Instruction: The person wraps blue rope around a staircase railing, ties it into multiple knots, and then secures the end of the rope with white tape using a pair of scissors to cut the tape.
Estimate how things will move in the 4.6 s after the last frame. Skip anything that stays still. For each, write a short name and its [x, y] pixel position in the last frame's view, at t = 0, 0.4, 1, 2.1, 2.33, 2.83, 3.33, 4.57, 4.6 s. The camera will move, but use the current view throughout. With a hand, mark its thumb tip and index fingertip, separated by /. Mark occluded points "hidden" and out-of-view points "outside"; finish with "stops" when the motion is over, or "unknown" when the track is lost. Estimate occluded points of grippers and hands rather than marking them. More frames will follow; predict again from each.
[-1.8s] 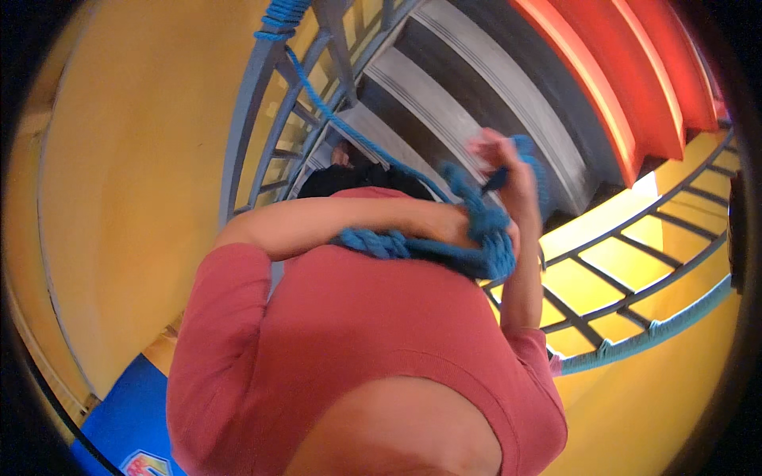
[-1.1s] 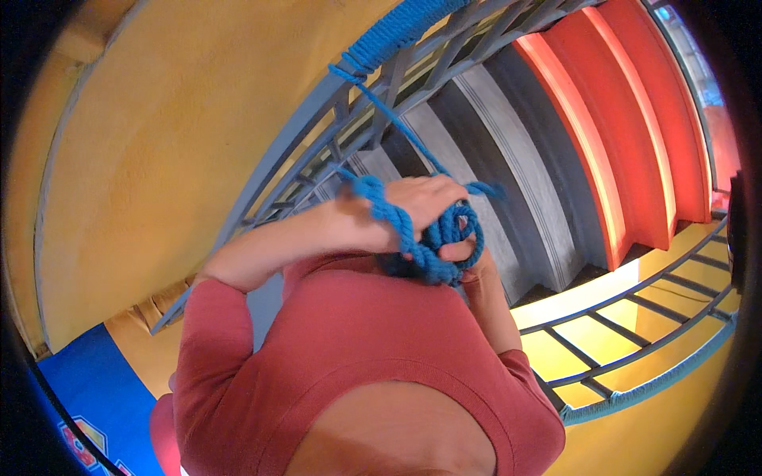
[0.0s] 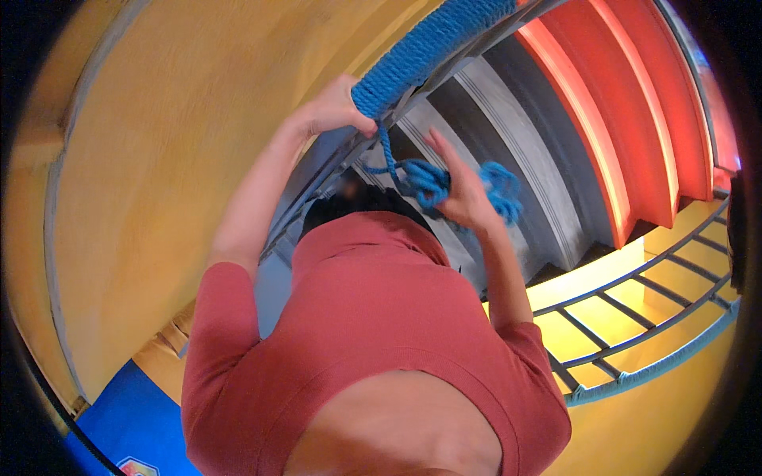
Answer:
blue rope bundle: [452, 188] [381, 170] [391, 130] [420, 158] [403, 164] [426, 139] [438, 124] [503, 280] [504, 279]
left hand: [373, 126]/[373, 111] [378, 124]/[384, 105] [368, 92]/[376, 95] [401, 116]/[383, 97] [393, 123]/[390, 107] [401, 116]/[391, 96] [372, 139]/[355, 100] [502, 263]/[500, 286] [501, 263]/[500, 286]
right hand: [434, 191]/[435, 134] [383, 141]/[378, 135] [367, 123]/[398, 110] [470, 125]/[446, 126] [427, 123]/[418, 135] [402, 154]/[403, 144] [424, 140]/[424, 142] [365, 123]/[352, 89] [366, 123]/[355, 90]

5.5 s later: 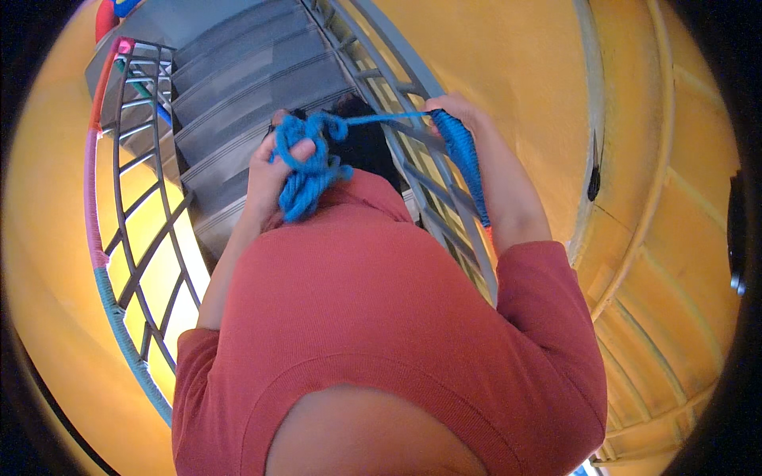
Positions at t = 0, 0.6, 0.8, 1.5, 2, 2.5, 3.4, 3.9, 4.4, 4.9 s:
blue rope bundle: [306, 164] [385, 213] [381, 221] [352, 173] [330, 155] [322, 123] [480, 88] [460, 98] [447, 101] [425, 121]
left hand: [313, 147]/[307, 145] [372, 183]/[358, 196] [370, 197]/[352, 214] [341, 145]/[328, 155] [322, 130]/[325, 138] [311, 78]/[321, 91] [489, 48]/[485, 52] [454, 93]/[452, 79] [436, 89]/[431, 84] [414, 135]/[405, 108]
right hand: [423, 110]/[431, 118] [414, 101]/[417, 105] [410, 94]/[417, 95] [427, 117]/[435, 104] [433, 125]/[442, 115] [442, 99]/[451, 87] [481, 89]/[479, 77] [451, 99]/[457, 80] [447, 105]/[448, 95] [422, 115]/[420, 116]

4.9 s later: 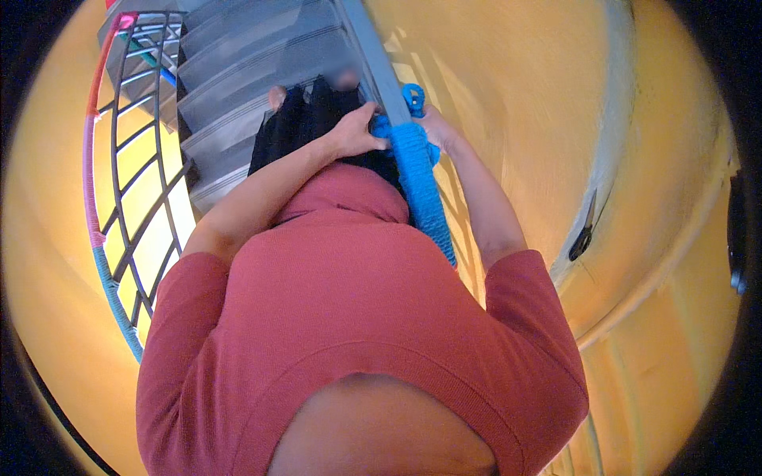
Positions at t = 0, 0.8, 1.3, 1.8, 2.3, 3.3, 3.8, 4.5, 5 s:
blue rope bundle: [402, 126] [369, 117] [368, 119] [364, 154] [333, 169] [448, 127] [452, 114] [428, 133] [387, 130]
left hand: [386, 142]/[382, 108] [395, 145]/[399, 132] [398, 154]/[398, 144] [370, 141]/[363, 141] [342, 160]/[332, 160] [468, 100]/[476, 117] [437, 99]/[436, 105] [428, 109]/[424, 108] [390, 145]/[386, 121]
right hand: [399, 121]/[400, 118] [380, 125]/[376, 119] [380, 139]/[373, 131] [387, 138]/[378, 137] [395, 126]/[408, 134] [415, 158]/[456, 104] [457, 127]/[464, 102] [412, 129]/[425, 114] [390, 141]/[386, 134]

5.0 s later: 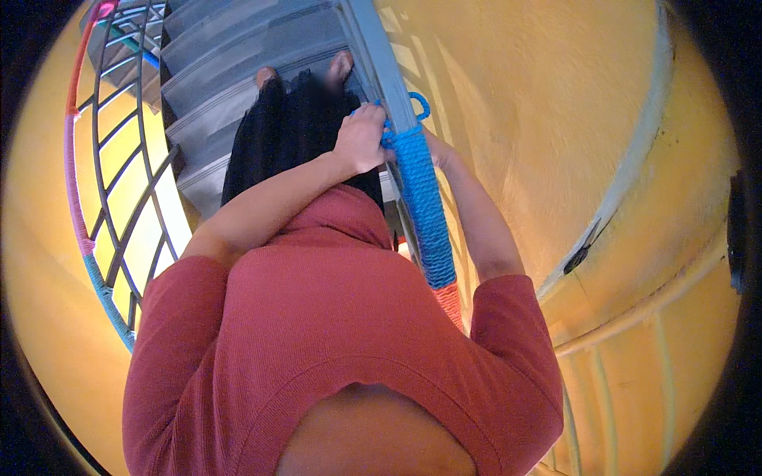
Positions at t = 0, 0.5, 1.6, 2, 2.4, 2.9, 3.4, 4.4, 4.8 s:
blue rope bundle: [386, 126] [364, 136] [295, 155] [278, 175] [276, 175] [294, 151] [497, 109] [423, 87] [380, 142]
left hand: [388, 143]/[385, 117] [342, 141]/[359, 125] [280, 163]/[303, 123] [285, 158]/[291, 159] [276, 156]/[285, 157] [285, 114]/[301, 113] [532, 87]/[527, 80] [396, 124]/[382, 126] [404, 123]/[390, 113]
right hand: [389, 139]/[383, 129] [440, 115]/[433, 108] [396, 124]/[412, 128] [402, 112]/[425, 112] [398, 133]/[422, 123] [371, 154]/[402, 92] [480, 130]/[499, 82] [416, 98]/[436, 82] [392, 131]/[400, 107]

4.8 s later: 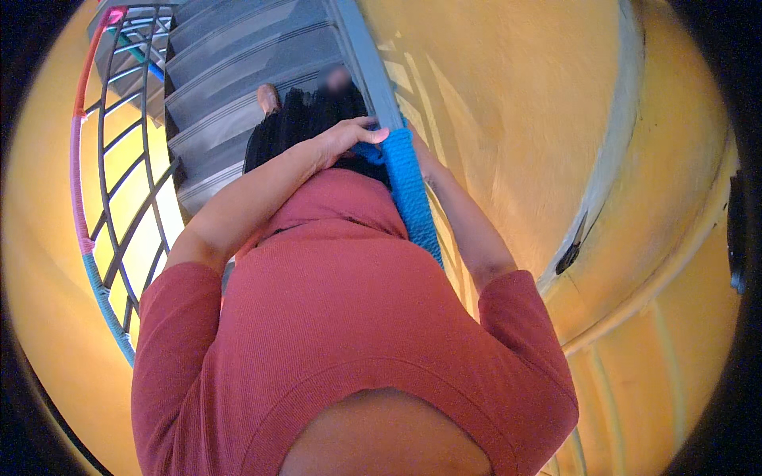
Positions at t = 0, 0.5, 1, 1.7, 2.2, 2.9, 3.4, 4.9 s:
blue rope bundle: [371, 152] [361, 152] [359, 153] [314, 134] [296, 149] [270, 138] [258, 146] [464, 84]
left hand: [392, 131]/[382, 124] [387, 137]/[375, 122] [386, 140]/[360, 151] [303, 152]/[303, 126] [306, 175]/[308, 172] [287, 164]/[293, 152] [295, 123]/[298, 128] [273, 100]/[288, 53]
right hand: [383, 141]/[391, 119] [378, 147]/[371, 138] [404, 128]/[405, 126] [378, 128]/[384, 129] [388, 118]/[401, 111] [342, 143]/[350, 150] [283, 188]/[335, 126] [450, 82]/[467, 56]

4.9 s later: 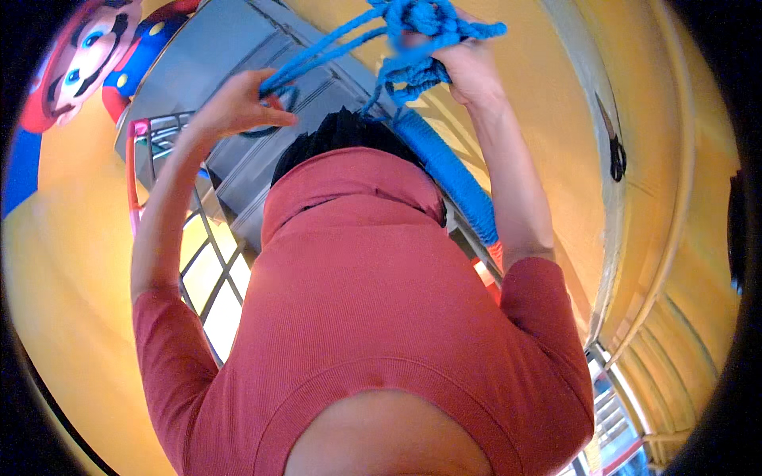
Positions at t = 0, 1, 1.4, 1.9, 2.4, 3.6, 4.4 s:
blue rope bundle: [419, 42] [360, 40] [444, 60] [401, 97] [384, 98] [413, 149] [370, 145]
left hand: [295, 120]/[294, 86] outside [390, 88]/[397, 72] [363, 90]/[362, 80] [396, 132]/[388, 127] [416, 137]/[404, 135] [363, 163]/[360, 147]
right hand: [398, 37]/[400, 17] [368, 40]/[361, 11] [458, 55]/[450, 33] [416, 120]/[413, 101] [406, 123]/[409, 114] [436, 145]/[434, 152] [417, 123]/[430, 123]

